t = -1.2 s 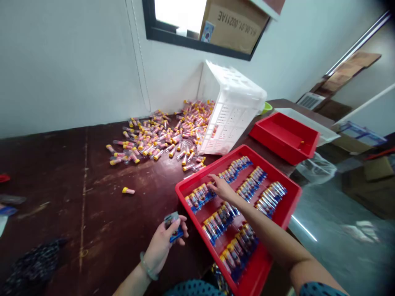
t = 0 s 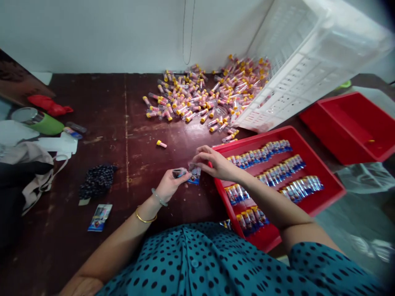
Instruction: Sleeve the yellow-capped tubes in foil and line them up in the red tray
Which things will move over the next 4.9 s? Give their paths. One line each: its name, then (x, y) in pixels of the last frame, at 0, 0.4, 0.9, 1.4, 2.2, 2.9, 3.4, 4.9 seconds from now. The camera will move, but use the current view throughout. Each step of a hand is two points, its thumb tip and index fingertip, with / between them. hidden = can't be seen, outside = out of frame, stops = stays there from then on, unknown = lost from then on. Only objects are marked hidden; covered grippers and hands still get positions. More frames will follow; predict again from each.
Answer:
stack of blue foil sleeves: (181, 173) (186, 175) (191, 175) (198, 178) (213, 182) (195, 181) (163, 170) (188, 179)
yellow-capped pink tube: (199, 163) (208, 165) (222, 157) (220, 170) (221, 185) (245, 151) hidden hidden
yellow-capped pink tube: hidden hidden hidden hidden hidden hidden (204, 116) (211, 173)
left hand: (192, 174)/(189, 179) (199, 179)/(195, 182) (207, 179)/(202, 182) (215, 183)/(212, 184) (226, 185)/(224, 182) (204, 177)/(206, 181) (170, 164)/(175, 166) (201, 182)/(201, 180)
right hand: (199, 164)/(195, 164) (208, 169)/(207, 169) (228, 156)/(225, 152) (225, 164)/(222, 160) (222, 189)/(224, 185) (238, 138)/(237, 137) (206, 122)/(202, 122) (208, 176)/(208, 178)

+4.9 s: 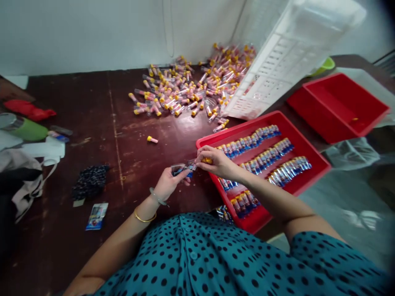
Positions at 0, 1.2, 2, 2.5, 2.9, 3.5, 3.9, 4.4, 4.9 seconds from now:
stack of blue foil sleeves: (179, 170) (213, 174) (208, 167) (210, 157) (213, 159) (216, 161) (227, 163) (228, 161) (213, 162)
yellow-capped pink tube: (201, 161) (222, 174) (247, 141) hidden hidden hidden hidden hidden hidden
yellow-capped pink tube: (208, 160) (236, 175) (237, 153) (237, 142) (236, 150) (242, 151) (241, 160) (239, 164) (251, 139)
left hand: (192, 171)/(192, 170) (226, 177)/(225, 178) (219, 164)/(219, 167) (228, 161)/(219, 160) (227, 162)/(222, 164) (231, 168)/(222, 165) (241, 167)/(238, 164) (242, 165)/(240, 162) (223, 160)/(223, 158)
right hand: (198, 165)/(198, 167) (225, 177)/(223, 172) (245, 139)/(244, 135) (236, 145)/(233, 147) (235, 151)/(232, 150) (245, 142)/(238, 136) (244, 154)/(243, 154) (238, 165)/(239, 161) (247, 137)/(248, 132)

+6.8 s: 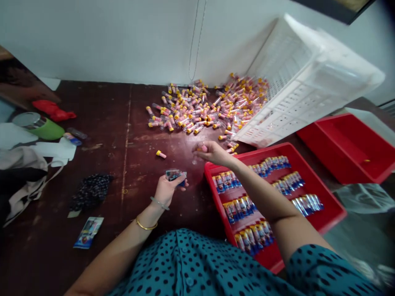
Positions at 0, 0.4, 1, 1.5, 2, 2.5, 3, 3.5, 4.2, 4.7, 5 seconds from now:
stack of blue foil sleeves: (175, 177) (195, 184) (213, 191) (214, 187) (221, 190) (232, 195) (231, 193) (227, 200) (220, 186) stops
yellow-capped pink tube: (196, 155) (214, 171) (248, 178) (251, 176) (249, 186) (243, 196) (241, 193) (259, 170) hidden hidden hidden
yellow-capped pink tube: (203, 149) (223, 170) (267, 177) (274, 177) (274, 180) (260, 200) (260, 198) (267, 165) (243, 185) (255, 176) (252, 183)
left hand: (187, 175)/(184, 176) (207, 186)/(204, 190) (226, 201)/(220, 202) (230, 197)/(222, 195) (237, 201)/(229, 200) (248, 202)/(242, 197) (245, 199)/(241, 194) (239, 201)/(236, 200) (238, 190)/(231, 188) (234, 197)/(225, 195) (236, 202)/(226, 197)
right hand: (194, 154)/(194, 154) (215, 175)/(212, 174) (250, 180)/(248, 181) (258, 175)/(252, 169) (257, 182)/(255, 176) (246, 200)/(242, 193) (247, 198)/(244, 196) (260, 166)/(263, 168) (238, 188)/(239, 189) (261, 178)/(256, 172) (263, 179)/(255, 171)

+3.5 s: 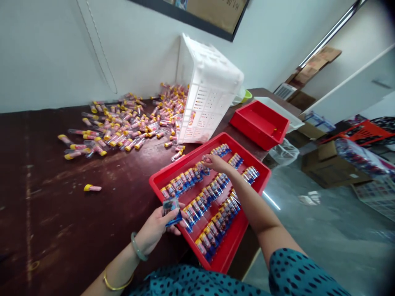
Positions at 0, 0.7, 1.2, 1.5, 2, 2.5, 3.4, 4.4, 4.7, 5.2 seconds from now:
stack of blue foil sleeves: (172, 211) (161, 200) (157, 203) (158, 204) (167, 203) (168, 202) (158, 207) (107, 207) (108, 210) (127, 216)
yellow-capped pink tube: (209, 160) (182, 189) (188, 177) (186, 185) (178, 201) (179, 198) (209, 159) hidden hidden hidden
yellow-capped pink tube: hidden hidden hidden hidden hidden hidden hidden (150, 145) (133, 195) (158, 185)
left hand: (181, 208)/(183, 206) (177, 198)/(175, 196) (174, 206)/(168, 207) (177, 210)/(169, 209) (180, 203)/(182, 197) (182, 203)/(184, 198) (169, 203)/(173, 202) (117, 199)/(124, 199) (126, 203)/(125, 201) (148, 218)/(141, 221)
right hand: (204, 162)/(207, 163) (178, 195)/(181, 194) (192, 177)/(189, 172) (192, 178)/(187, 172) (181, 200)/(183, 196) (181, 201)/(183, 198) (207, 156)/(209, 154) (149, 152)/(145, 150) (129, 204)/(132, 202) (161, 182)/(160, 174)

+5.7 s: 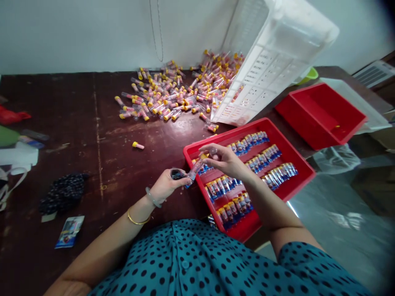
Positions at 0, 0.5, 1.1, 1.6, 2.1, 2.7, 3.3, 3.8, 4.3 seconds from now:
stack of blue foil sleeves: (178, 174) (190, 174) (195, 173) (189, 171) (182, 171) (185, 172) (192, 168) (183, 169) (179, 170)
yellow-capped pink tube: (198, 165) (202, 175) (205, 175) (218, 172) (213, 173) (245, 147) hidden hidden hidden
yellow-capped pink tube: (214, 153) (215, 174) (219, 173) hidden hidden hidden (210, 165) (202, 162) (205, 158)
left hand: (195, 181)/(189, 181) (205, 178)/(203, 174) (209, 176)/(208, 172) (200, 172)/(201, 168) (192, 171)/(195, 168) (194, 172)/(196, 169) (207, 173)/(203, 170) (199, 171)/(197, 171) (194, 173)/(189, 175)
right hand: (203, 161)/(202, 154) (204, 181)/(205, 175) (208, 179)/(208, 177) (244, 154)/(244, 158) (218, 174)/(215, 172) (244, 147)/(246, 149) (203, 168)/(206, 170) (194, 165)/(197, 168) (207, 160)/(202, 151)

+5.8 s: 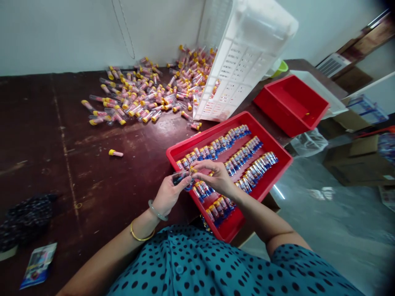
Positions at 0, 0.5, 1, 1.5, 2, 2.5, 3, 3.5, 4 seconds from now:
stack of blue foil sleeves: (180, 178) (175, 177) (164, 178) (145, 180) (129, 179) (137, 184) (145, 182) (149, 182) (151, 183)
yellow-capped pink tube: (191, 174) (229, 138) (227, 138) hidden hidden hidden hidden hidden hidden
yellow-capped pink tube: hidden hidden hidden (190, 125) (167, 134) (152, 163) (173, 155) (166, 166) (172, 155)
left hand: (193, 178)/(194, 175) (184, 172)/(187, 168) (174, 175)/(179, 171) (154, 174)/(160, 177) (142, 172)/(144, 172) (150, 181)/(152, 182) (159, 184)/(158, 182) (164, 180)/(166, 179) (166, 182)/(161, 186)
right hand: (193, 177)/(192, 172) (228, 136)/(227, 132) (227, 134)/(225, 133) (190, 121)/(191, 121) (162, 136)/(161, 136) (151, 167)/(151, 169) (181, 147)/(175, 150) (161, 176)/(164, 174) (180, 149)/(174, 144)

